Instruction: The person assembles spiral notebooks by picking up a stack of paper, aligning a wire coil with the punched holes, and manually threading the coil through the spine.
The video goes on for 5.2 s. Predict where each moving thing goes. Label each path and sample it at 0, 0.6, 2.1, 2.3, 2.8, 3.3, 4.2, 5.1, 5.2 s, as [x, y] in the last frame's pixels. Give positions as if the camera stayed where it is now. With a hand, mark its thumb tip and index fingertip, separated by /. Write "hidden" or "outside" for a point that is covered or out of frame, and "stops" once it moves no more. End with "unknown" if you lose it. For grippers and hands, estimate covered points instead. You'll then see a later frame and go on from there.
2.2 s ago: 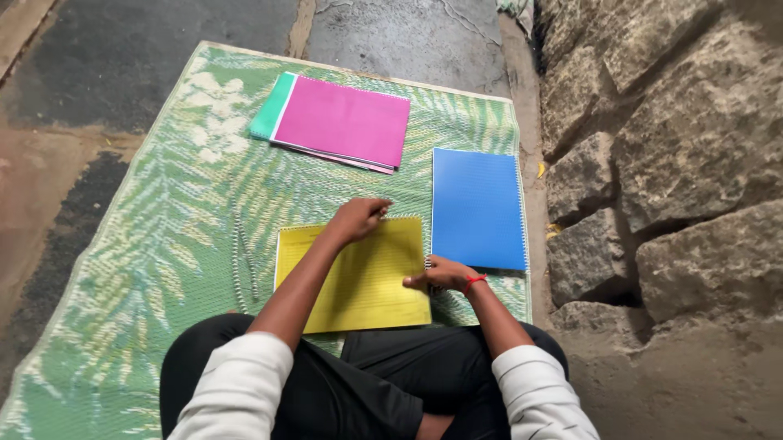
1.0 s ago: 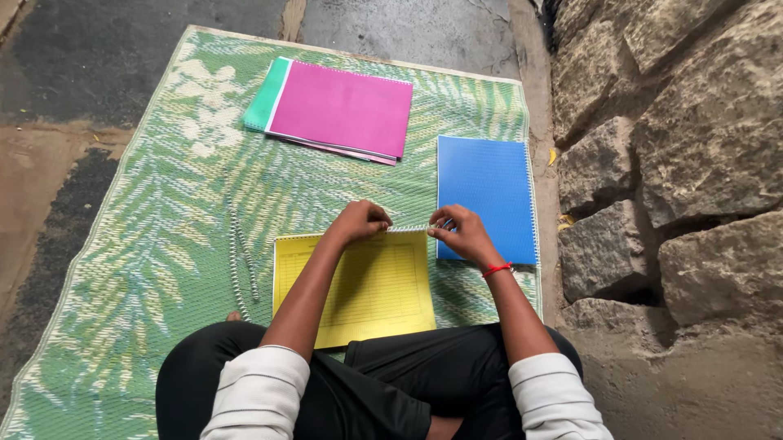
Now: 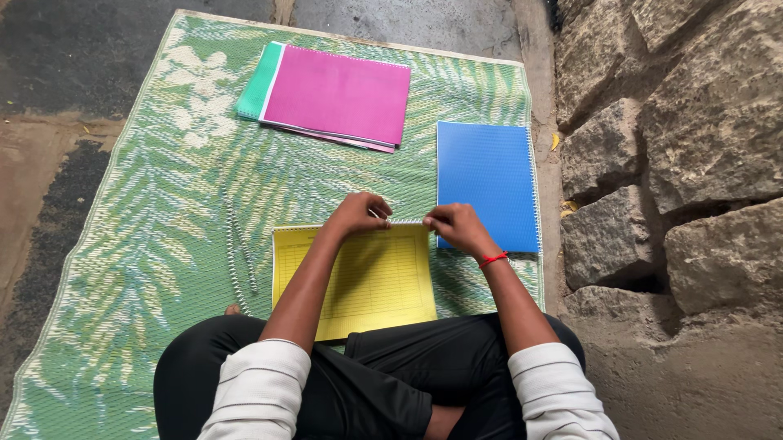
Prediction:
left hand: [386, 226]/[387, 215] [382, 226]/[385, 215] [382, 227]/[389, 213] [384, 230]/[388, 215] [376, 226]/[383, 218] [373, 228]/[378, 219] stops

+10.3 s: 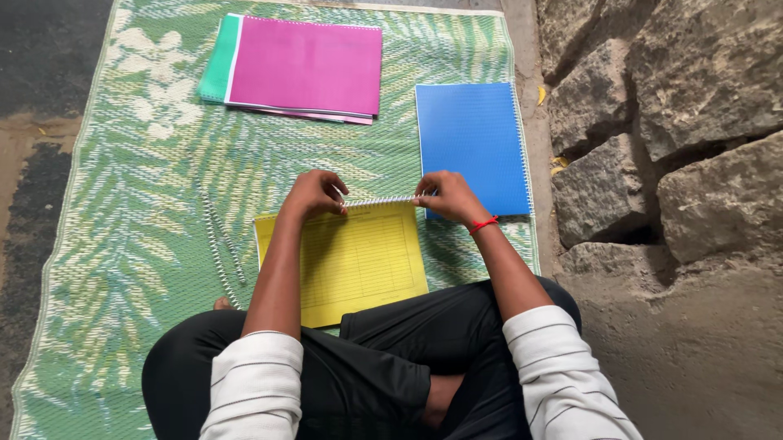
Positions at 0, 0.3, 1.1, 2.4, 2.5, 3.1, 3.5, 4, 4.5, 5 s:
right hand: [416, 201]/[419, 196] [415, 196]/[419, 204] [418, 194]/[421, 197] [419, 194]/[419, 193] [420, 193]/[424, 201] [423, 198]/[424, 197] [420, 201]/[418, 191] [418, 202]/[423, 211] [416, 195]/[420, 194] [422, 194]/[423, 195]

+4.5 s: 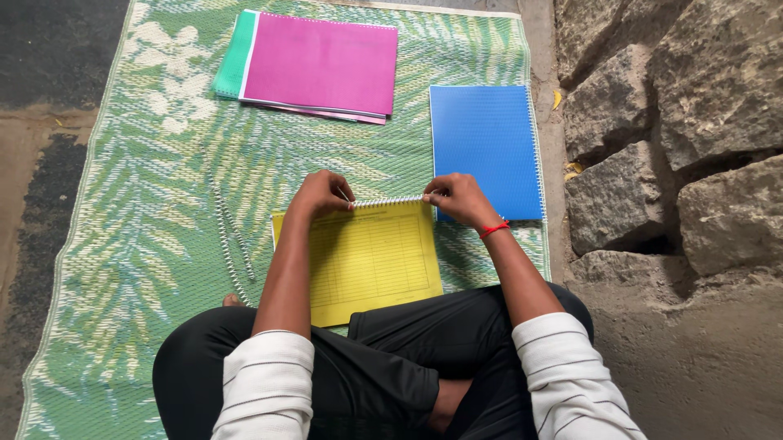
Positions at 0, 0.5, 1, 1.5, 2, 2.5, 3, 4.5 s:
white spiral binding coil: [415, 198] [417, 198] [416, 201] [416, 201] [416, 199] [418, 202] [415, 203] [398, 207]
left hand: [350, 210]/[349, 198] [347, 211]/[346, 199] [343, 212]/[346, 199] [344, 215]/[344, 200] [343, 213]/[339, 201] [346, 213]/[348, 203] [339, 211]/[347, 200] [340, 216]/[345, 213]
right hand: [424, 195]/[428, 194] [430, 194]/[431, 196] [432, 200]/[431, 192] [432, 201]/[431, 194] [433, 196]/[435, 201] [433, 195]/[436, 203] [435, 199]/[433, 201] [417, 217]/[408, 205]

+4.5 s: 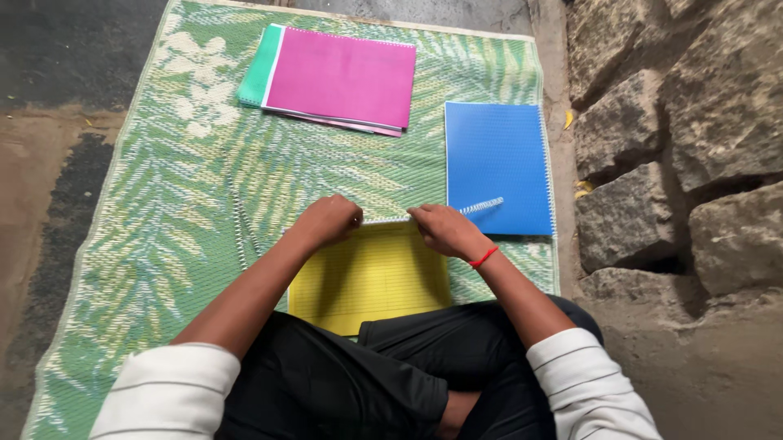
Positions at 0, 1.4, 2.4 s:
left hand: [348, 225]/[353, 222] [363, 225]/[369, 217] [362, 225]/[366, 219]

